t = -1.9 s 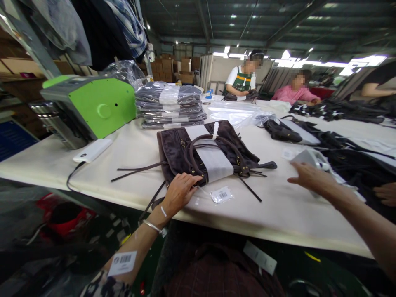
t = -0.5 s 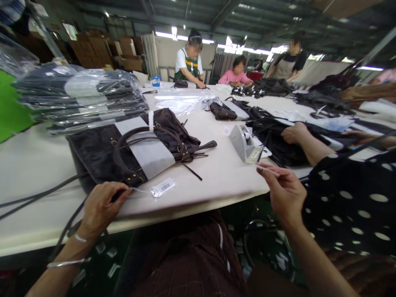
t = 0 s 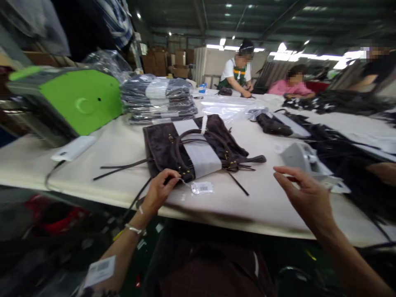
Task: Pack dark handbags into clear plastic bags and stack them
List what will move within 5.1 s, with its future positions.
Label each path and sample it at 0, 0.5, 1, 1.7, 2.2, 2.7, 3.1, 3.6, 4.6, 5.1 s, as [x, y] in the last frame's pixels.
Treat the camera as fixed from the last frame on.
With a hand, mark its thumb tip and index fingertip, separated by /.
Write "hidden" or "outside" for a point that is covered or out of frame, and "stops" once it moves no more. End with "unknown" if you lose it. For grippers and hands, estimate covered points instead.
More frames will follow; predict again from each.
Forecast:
barcode hang tag with string: [202, 187] [186, 187] [180, 193] [182, 196] [172, 196] [175, 182] [178, 173] [151, 161] [204, 166] [231, 166]
left hand: [174, 178]/[174, 180] [173, 176]/[174, 178] [167, 177]/[167, 179] [166, 177]/[166, 180] [166, 174]/[165, 178] [175, 180]/[174, 181] [175, 186]/[181, 184] [147, 163]/[149, 161] [200, 160]/[195, 166] [173, 196]/[165, 174]
right hand: [270, 176]/[269, 170] [183, 185]/[186, 187] [177, 194]/[183, 190] [185, 200]/[180, 195] [175, 196]/[169, 194] [173, 186]/[178, 186] [180, 178]/[182, 180] [197, 177]/[197, 170] [249, 224]/[241, 219] unknown

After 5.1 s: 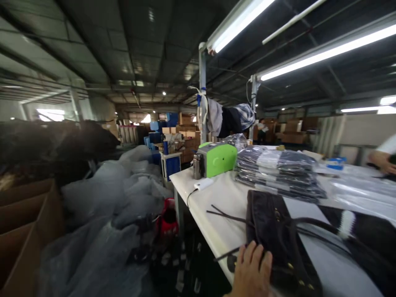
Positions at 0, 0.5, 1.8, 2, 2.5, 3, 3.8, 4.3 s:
dark handbag with white paper band: [322, 243] [316, 245] [337, 244] stops
left hand: outside/[273, 252] [249, 244]/[261, 237] outside outside outside outside outside outside

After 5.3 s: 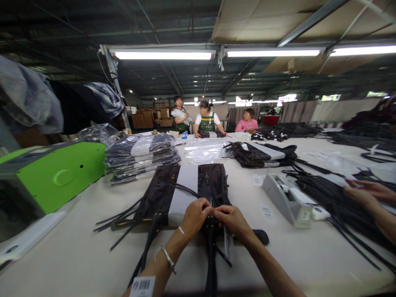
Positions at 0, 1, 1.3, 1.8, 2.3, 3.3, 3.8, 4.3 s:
barcode hang tag with string: [226, 242] [227, 244] [227, 245] [216, 201] [213, 215] [205, 190] [206, 194] [212, 196]
left hand: [211, 207]/[211, 210] [209, 214]/[207, 216] [213, 213]/[212, 215] [213, 199]/[210, 202] [215, 201]/[214, 203] [201, 180]/[201, 184] [209, 171]/[208, 168] [212, 203]/[213, 199]
right hand: [214, 212]/[212, 215] [214, 213]/[214, 216] [214, 214]/[214, 216] [230, 205]/[221, 200] [213, 207]/[213, 212] [223, 211]/[221, 201] [209, 190]/[207, 191] [217, 190]/[215, 191]

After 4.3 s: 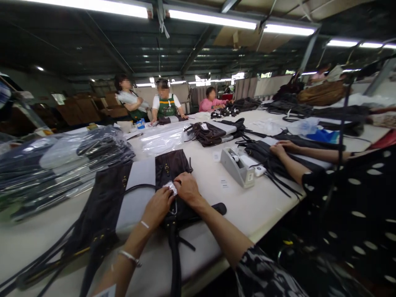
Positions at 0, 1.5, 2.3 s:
left hand: [173, 196]/[174, 191] [193, 198]/[197, 194] [219, 190]/[219, 184]
right hand: [176, 181]/[175, 182] [237, 182]/[232, 180] [230, 197]/[224, 188]

